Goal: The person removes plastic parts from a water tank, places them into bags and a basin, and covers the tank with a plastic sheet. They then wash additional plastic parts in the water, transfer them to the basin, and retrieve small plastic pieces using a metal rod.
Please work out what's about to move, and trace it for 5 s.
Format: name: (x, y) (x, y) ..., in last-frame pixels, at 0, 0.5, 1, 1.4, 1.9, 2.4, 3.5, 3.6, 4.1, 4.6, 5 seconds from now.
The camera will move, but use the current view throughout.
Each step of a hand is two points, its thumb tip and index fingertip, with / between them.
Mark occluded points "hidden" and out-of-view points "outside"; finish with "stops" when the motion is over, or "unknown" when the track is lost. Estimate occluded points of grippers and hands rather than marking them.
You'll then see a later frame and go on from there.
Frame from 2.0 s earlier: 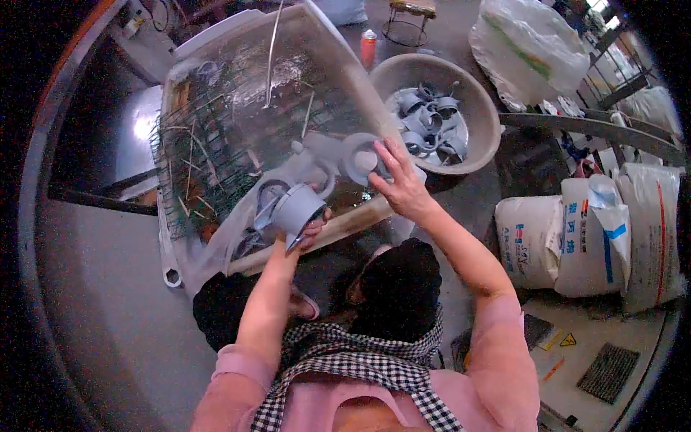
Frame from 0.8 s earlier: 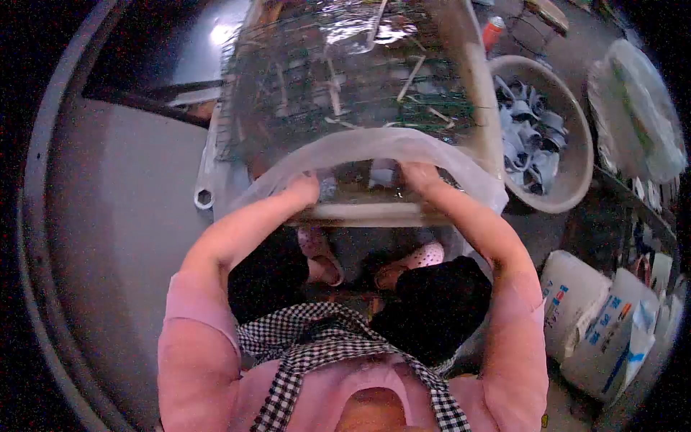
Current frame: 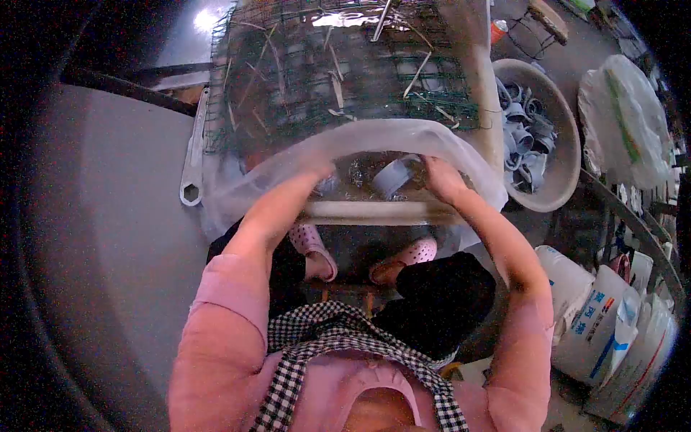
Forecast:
translucent white sheet: (362, 135) (362, 135) (362, 135) (356, 109) (357, 127) (357, 127) (357, 127) (357, 127) (362, 134) (323, 157) (323, 157)
pair of gray plastic jug tops: (394, 176) (368, 164) (369, 180) (388, 176) (411, 151) (453, 87) hidden hidden hidden hidden hidden
pair of gray plastic jug tops: hidden hidden hidden (298, 188) (299, 186) (300, 184) (415, 168) (412, 175) (447, 156) (522, 165) hidden
left hand: (329, 164)/(326, 151) (347, 171)/(346, 159) (374, 179)/(375, 147) (347, 126)/(344, 121) (318, 181)/(299, 146) (311, 162)/(303, 151) (386, 146)/(376, 131) (398, 143)/(388, 130) (361, 112)/(356, 91) (276, 189)/(269, 192) (252, 166)/(247, 169)
right hand: (427, 176)/(425, 158) (394, 182)/(375, 168) (396, 170)/(389, 155) (426, 167)/(421, 153) (449, 166)/(455, 146) (458, 144)/(454, 147) (493, 134)/(499, 113) (437, 170)/(440, 125) (447, 140)/(459, 117) (516, 146)/(507, 139) (475, 150)/(469, 140)

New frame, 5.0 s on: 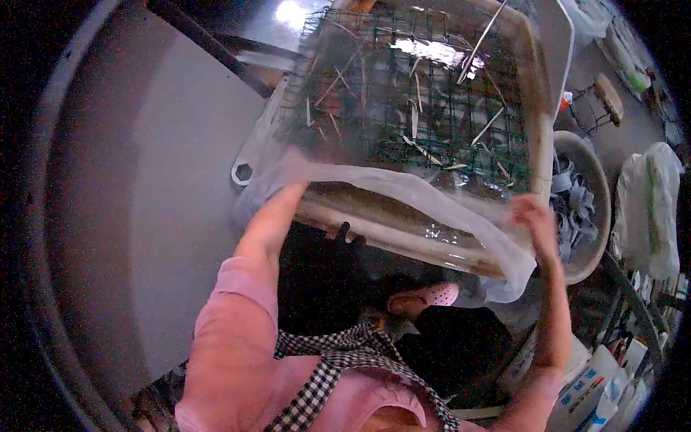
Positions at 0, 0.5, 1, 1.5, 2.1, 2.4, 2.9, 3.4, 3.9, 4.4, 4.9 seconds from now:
gray plastic jug top: hidden hidden hidden hidden hidden hidden hidden (362, 201) (413, 209) (442, 199) (460, 179)
gray plastic jug top: hidden hidden hidden hidden hidden hidden hidden (382, 202) (450, 229) (504, 235) (510, 222)
left hand: (314, 167)/(308, 169) (314, 158)/(311, 158) (318, 161)/(315, 160) (316, 163)/(313, 161) (318, 166)/(317, 165) (317, 169)/(316, 167) (333, 171)/(334, 167) (359, 182)/(364, 186) (404, 187)/(401, 188) (409, 180)/(411, 190) (434, 177)/(443, 180)
right hand: (525, 215)/(522, 205) (364, 191)/(367, 177) (351, 173)/(354, 170) (347, 177)/(349, 175) (329, 173)/(327, 169) (342, 182)/(342, 178) (361, 187)/(362, 180) (379, 206)/(390, 204) (452, 232)/(454, 200) (505, 231)/(499, 223) (535, 233)/(518, 222)

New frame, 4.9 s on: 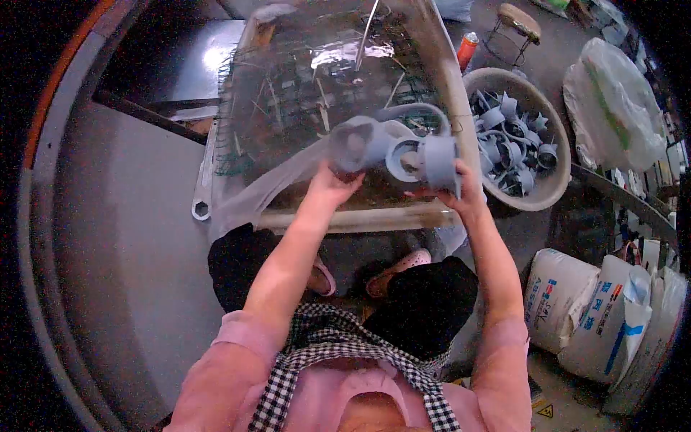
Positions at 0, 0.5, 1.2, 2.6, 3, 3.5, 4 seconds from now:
gray plastic jug top: (360, 144) (491, 102) hidden hidden hidden hidden hidden
gray plastic jug top: (423, 162) (522, 112) hidden hidden hidden hidden hidden
gray plastic jug top: hidden hidden hidden (384, 192) (374, 191) (346, 182) (343, 173)
left hand: (333, 150)/(347, 151) (483, 107)/(483, 121) (387, 198)/(374, 184) (377, 166)/(377, 170) (375, 178)/(364, 190) (339, 220)/(323, 211) (335, 169)/(336, 183)
right hand: (453, 161)/(433, 160) (527, 124)/(526, 120) (412, 174)/(412, 165) (388, 172)/(394, 170) (376, 184)/(377, 190) (350, 201)/(356, 182) (337, 185)/(342, 175)

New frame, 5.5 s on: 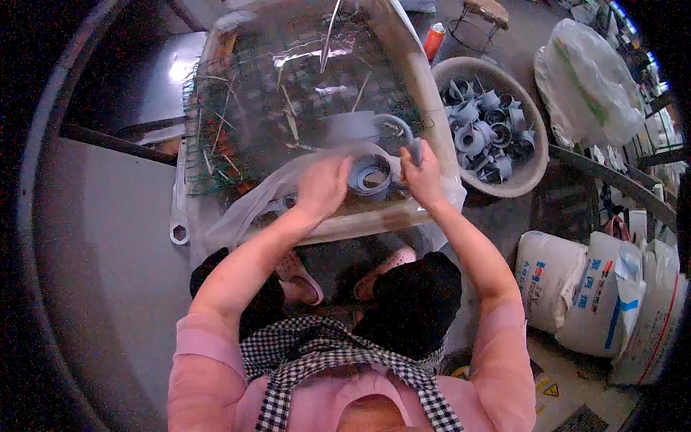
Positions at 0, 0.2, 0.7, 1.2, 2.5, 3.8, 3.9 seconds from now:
gray plastic jug top: (370, 177) (379, 167) (468, 126) hidden hidden hidden hidden
gray plastic jug top: (354, 130) (328, 142) (312, 153) (339, 193) (351, 174) (448, 146) (475, 113)
left hand: (350, 170)/(338, 167) (381, 138)/(385, 149) (300, 175)/(298, 197) (328, 215)/(315, 220) (331, 166)/(327, 166) (245, 217)/(239, 217) (244, 210)/(237, 203)
right hand: (402, 152)/(407, 154) (383, 171)/(388, 152) (511, 146)/(505, 158) (524, 130)/(515, 129) (379, 178)/(390, 177) (489, 139)/(483, 153) (502, 127)/(503, 135)

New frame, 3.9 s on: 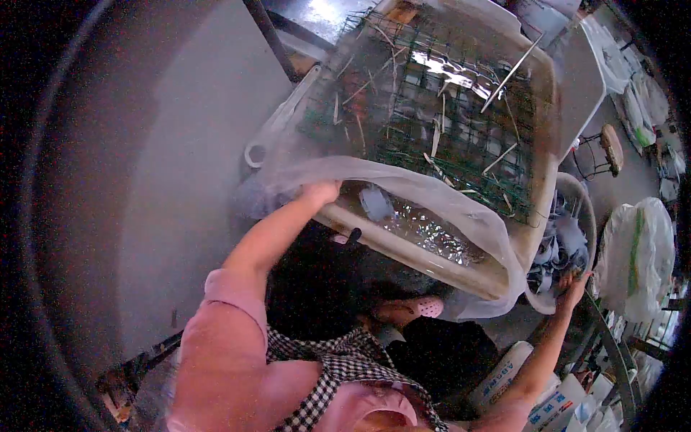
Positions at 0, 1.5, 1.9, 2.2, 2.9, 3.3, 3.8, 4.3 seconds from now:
gray plastic jug top: (376, 203) (376, 203) (376, 203) (376, 203) (350, 204) (356, 194) (340, 191) hidden
gray plastic jug top: hidden hidden hidden hidden (396, 212) (444, 208) (507, 213) (570, 235)
left hand: (338, 183)/(333, 170) (333, 159)/(328, 151) (347, 168)/(343, 164) (353, 175)/(348, 173) (338, 185)/(337, 172) (354, 189)/(352, 168) (343, 178)/(338, 161) (332, 170)/(328, 159)
right hand: (576, 265)/(572, 269) (447, 201)/(438, 175) (401, 217)/(399, 202) (380, 191)/(383, 184) (418, 206)/(420, 196) (458, 226)/(465, 214) (525, 234)/(511, 233) (540, 243)/(534, 245)

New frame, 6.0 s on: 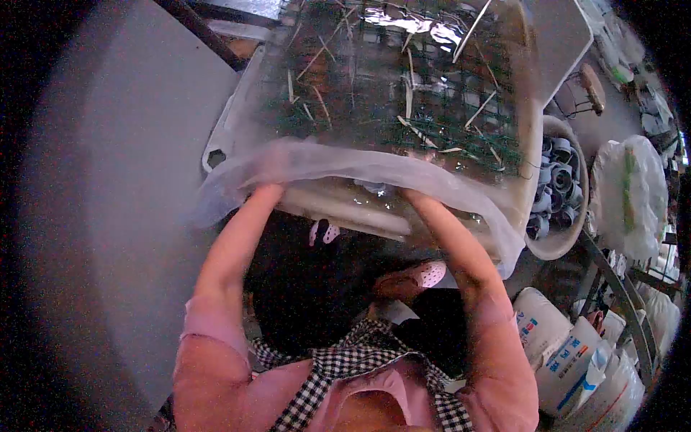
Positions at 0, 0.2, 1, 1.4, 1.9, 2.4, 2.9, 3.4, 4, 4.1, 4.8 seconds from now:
translucent white sheet: (362, 164) (358, 166) (357, 202) (385, 211) (376, 221) stops
green wire mesh: (399, 81) (399, 81) (399, 81) (399, 81) (400, 77) (386, 94) (387, 94) (400, 111) (395, 111) (393, 108) (399, 129)
left hand: (298, 159)/(285, 144) (292, 156)/(280, 140) (278, 235)/(283, 239) (270, 250)/(258, 257) (320, 135)/(321, 113) (282, 149)/(271, 142) (308, 141)/(297, 122) (283, 172)/(266, 163) (274, 179)/(246, 150) (278, 173)/(268, 138) (290, 171)/(296, 151)
right hand: (386, 173)/(391, 159) (360, 173)/(366, 157) (430, 241)/(422, 216) (500, 268)/(507, 244) (497, 171)/(494, 147) (492, 202)/(498, 163) (496, 213)/(506, 172) (482, 225)/(481, 195) (470, 222)/(480, 198) (473, 224)/(483, 200) (479, 226)/(486, 197)

